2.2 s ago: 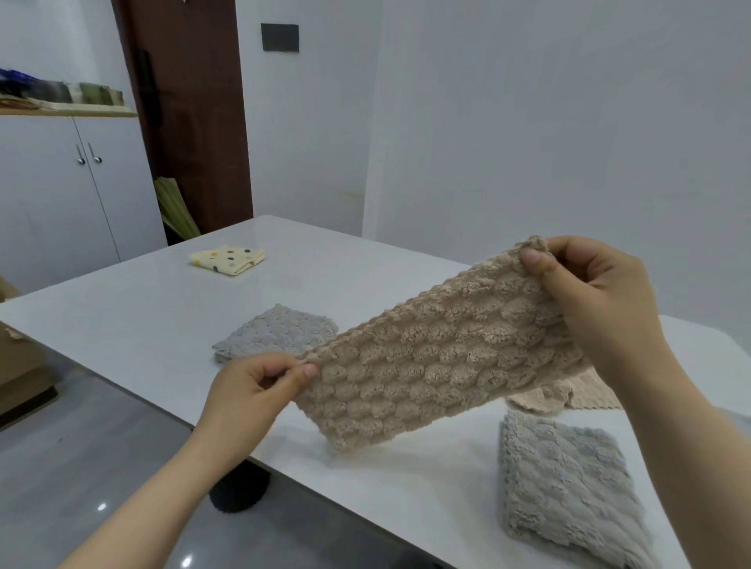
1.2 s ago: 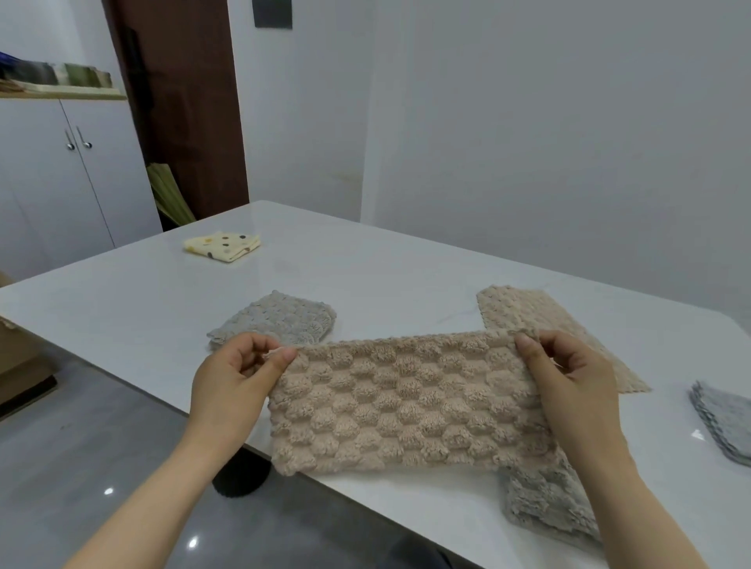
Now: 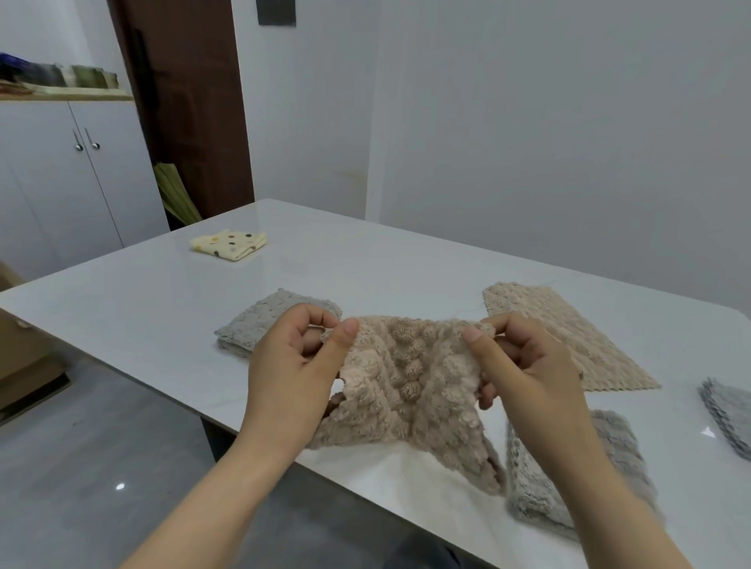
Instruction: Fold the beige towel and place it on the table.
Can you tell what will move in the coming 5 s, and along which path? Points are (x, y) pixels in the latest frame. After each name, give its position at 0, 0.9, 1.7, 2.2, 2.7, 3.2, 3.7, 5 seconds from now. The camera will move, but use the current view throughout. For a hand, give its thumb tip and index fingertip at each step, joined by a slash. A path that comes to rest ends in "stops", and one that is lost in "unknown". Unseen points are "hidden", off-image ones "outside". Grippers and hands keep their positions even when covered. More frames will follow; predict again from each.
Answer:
beige textured towel: (408, 387) (385, 412) (377, 422) (381, 422) (367, 409) (372, 385) (405, 383) (396, 240)
left hand: (352, 317)/(343, 332) (375, 362)/(386, 357) (368, 341)/(383, 340) (381, 364)/(389, 341) (332, 337)/(343, 323) (330, 318)/(343, 310) (365, 342)/(353, 303) (380, 234)/(383, 227)
right hand: (468, 330)/(471, 349) (423, 395)/(403, 357) (383, 349)/(396, 362) (384, 347)/(401, 362) (399, 378)/(444, 380) (422, 334)/(425, 334) (433, 339)/(420, 345) (410, 239)/(415, 230)

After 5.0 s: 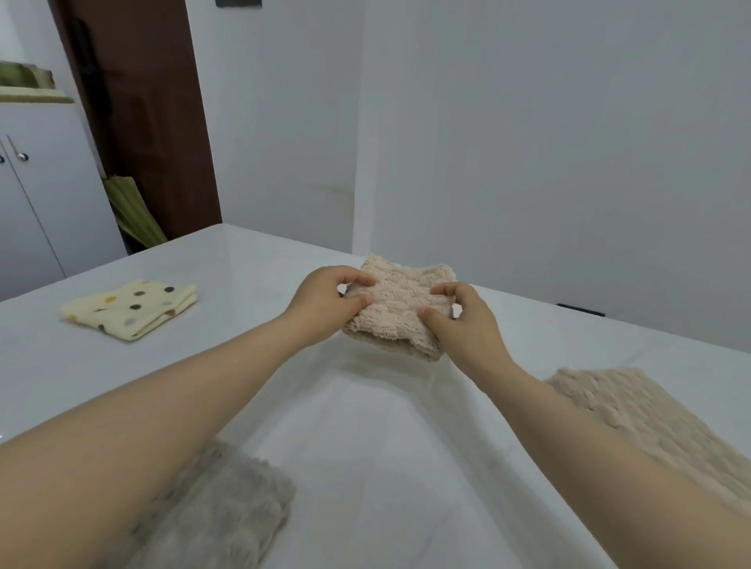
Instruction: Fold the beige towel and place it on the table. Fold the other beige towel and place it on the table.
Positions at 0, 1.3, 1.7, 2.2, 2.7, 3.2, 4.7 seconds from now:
beige textured towel: (399, 305) (388, 285) stops
beige textured towel: (657, 422) (657, 422) (657, 422) (657, 422) (657, 422) (641, 442) (472, 441)
left hand: (372, 295)/(377, 281) (334, 261)/(338, 259) (355, 287)/(364, 279) outside/(559, 541) outside outside unknown
right hand: (422, 307)/(430, 289) (436, 296)/(437, 281) (494, 338)/(483, 318) outside outside outside unknown

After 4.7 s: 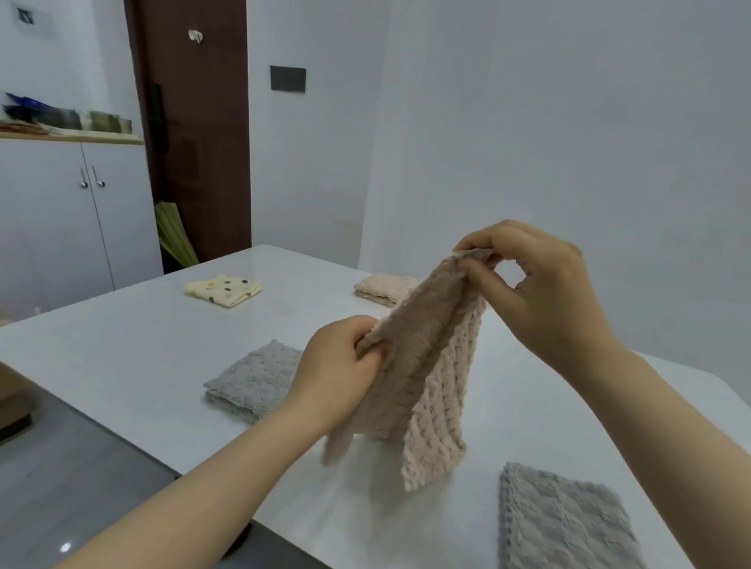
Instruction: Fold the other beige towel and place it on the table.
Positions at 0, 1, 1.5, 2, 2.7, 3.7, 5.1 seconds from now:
beige textured towel: (425, 364) (386, 388) (375, 427) (357, 451) (342, 458) (345, 448) (307, 396)
left hand: (378, 343)/(372, 359) (292, 273)/(277, 280) (289, 311)/(284, 316) (313, 330)/(313, 327) (323, 318)/(327, 313) (333, 308)/(335, 306) (295, 256)/(301, 253)
right hand: (465, 259)/(460, 253) (527, 272)/(531, 284) (466, 313)/(465, 317) (395, 340)/(379, 339) (341, 327)/(355, 331) (342, 301)/(347, 311) (357, 303)/(365, 279)

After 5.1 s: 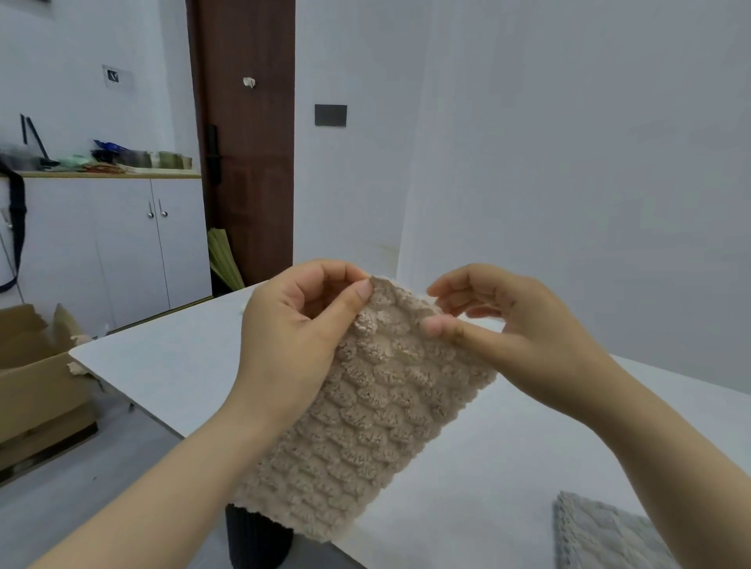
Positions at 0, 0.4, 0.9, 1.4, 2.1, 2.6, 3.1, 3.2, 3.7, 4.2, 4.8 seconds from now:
beige textured towel: (358, 413) (388, 424) (400, 431) (425, 406) (433, 396) (429, 433) (420, 432) (416, 428) (411, 438) (377, 463) (371, 474)
left hand: (367, 283)/(374, 280) (404, 352)/(377, 308) (400, 389)/(382, 379) (373, 434)/(321, 466) (334, 411)/(329, 430) (338, 415)/(327, 423) (325, 400)/(332, 410) (315, 401)/(328, 403) (325, 370)/(334, 387) (376, 389)/(379, 385) (372, 402)/(377, 398)
right hand: (425, 325)/(428, 303) (424, 299)/(426, 313) (419, 304)/(425, 320) (460, 293)/(461, 308) (511, 303)/(511, 319) (522, 339)/(524, 354) (523, 358)/(522, 377) (522, 365)/(524, 387) (501, 366)/(502, 387) (407, 401)/(412, 380) (388, 418)/(402, 415)

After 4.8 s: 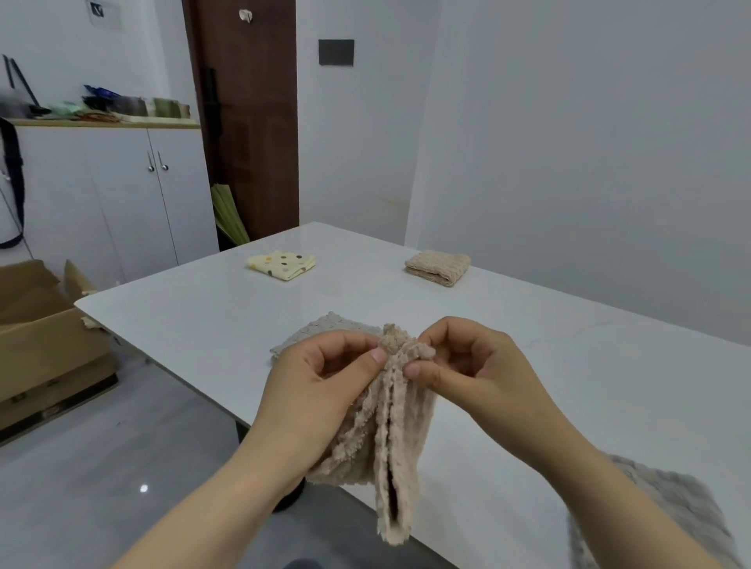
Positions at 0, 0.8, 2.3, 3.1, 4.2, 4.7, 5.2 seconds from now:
beige textured towel: (385, 425) (390, 425) (453, 376) (593, 331) (565, 311) stops
left hand: (386, 351)/(391, 348) (386, 368)/(392, 340) (452, 377)/(434, 312) (595, 333)/(573, 299) (548, 307)/(549, 289) (547, 299)/(537, 290) (557, 303)/(541, 289)
right hand: (403, 369)/(418, 366) (403, 350)/(413, 353) (489, 349)/(455, 353) (634, 325)/(633, 316) (584, 311)/(594, 299) (589, 305)/(593, 299) (616, 321)/(609, 314)

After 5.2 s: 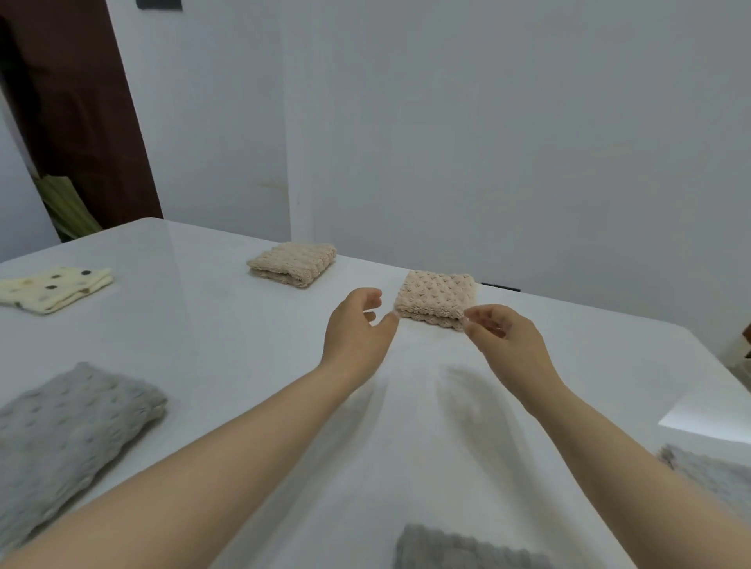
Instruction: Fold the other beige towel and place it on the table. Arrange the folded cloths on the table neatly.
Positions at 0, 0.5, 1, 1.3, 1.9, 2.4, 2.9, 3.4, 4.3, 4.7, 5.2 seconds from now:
light gray folded cloth: (65, 440) (65, 440) (65, 440) (65, 440) (65, 440) (65, 440) (65, 440) (45, 445) outside outside outside
left hand: (395, 309)/(380, 288) outside/(247, 511) outside outside outside outside outside outside outside outside outside
right hand: (469, 322)/(463, 312) (365, 535)/(356, 493) outside outside/(78, 538) (74, 390)/(80, 371) outside outside/(44, 416) outside/(77, 415) outside/(29, 438) outside/(18, 441) outside

